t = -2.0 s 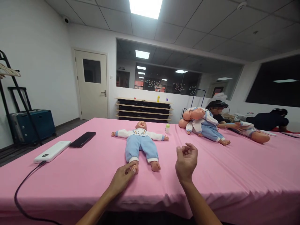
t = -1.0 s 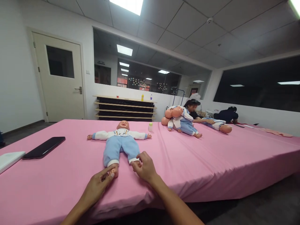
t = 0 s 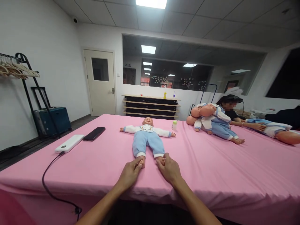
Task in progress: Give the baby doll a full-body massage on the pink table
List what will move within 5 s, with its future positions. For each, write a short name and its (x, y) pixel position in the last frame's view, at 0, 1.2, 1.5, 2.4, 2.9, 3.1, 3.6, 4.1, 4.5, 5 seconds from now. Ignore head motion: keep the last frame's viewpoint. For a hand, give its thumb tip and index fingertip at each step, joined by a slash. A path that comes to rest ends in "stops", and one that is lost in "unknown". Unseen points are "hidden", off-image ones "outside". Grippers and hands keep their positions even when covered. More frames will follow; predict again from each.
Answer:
left hand: (141, 163)/(145, 161) (147, 165)/(146, 155) (146, 163)/(147, 159) (145, 163)/(146, 164) (143, 164)/(148, 164) (146, 163)/(145, 166) (142, 162)/(145, 150) (144, 164)/(143, 160) (142, 159)/(142, 156) (142, 162)/(142, 158)
right hand: (159, 160)/(164, 160) (160, 158)/(163, 167) (161, 160)/(163, 167) (161, 158)/(163, 166) (161, 158)/(163, 163) (162, 158)/(163, 160) (161, 159)/(164, 160) (162, 161)/(164, 159) stops

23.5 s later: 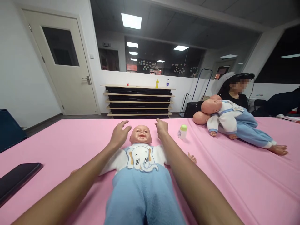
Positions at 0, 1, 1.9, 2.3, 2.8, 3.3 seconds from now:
left hand: (129, 127)/(129, 123) (138, 129)/(141, 127) (132, 125)/(139, 126) (125, 123)/(132, 124) (139, 129)/(140, 126) (138, 129)/(139, 126)
right hand: (155, 120)/(155, 122) (145, 129)/(143, 127) stops

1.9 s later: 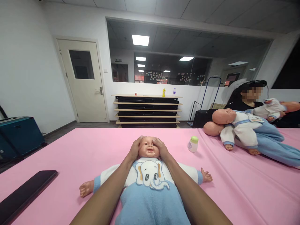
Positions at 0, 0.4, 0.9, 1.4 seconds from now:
left hand: (142, 136)/(148, 137) (135, 134)/(141, 135) (148, 141)/(149, 137) (147, 141)/(147, 137)

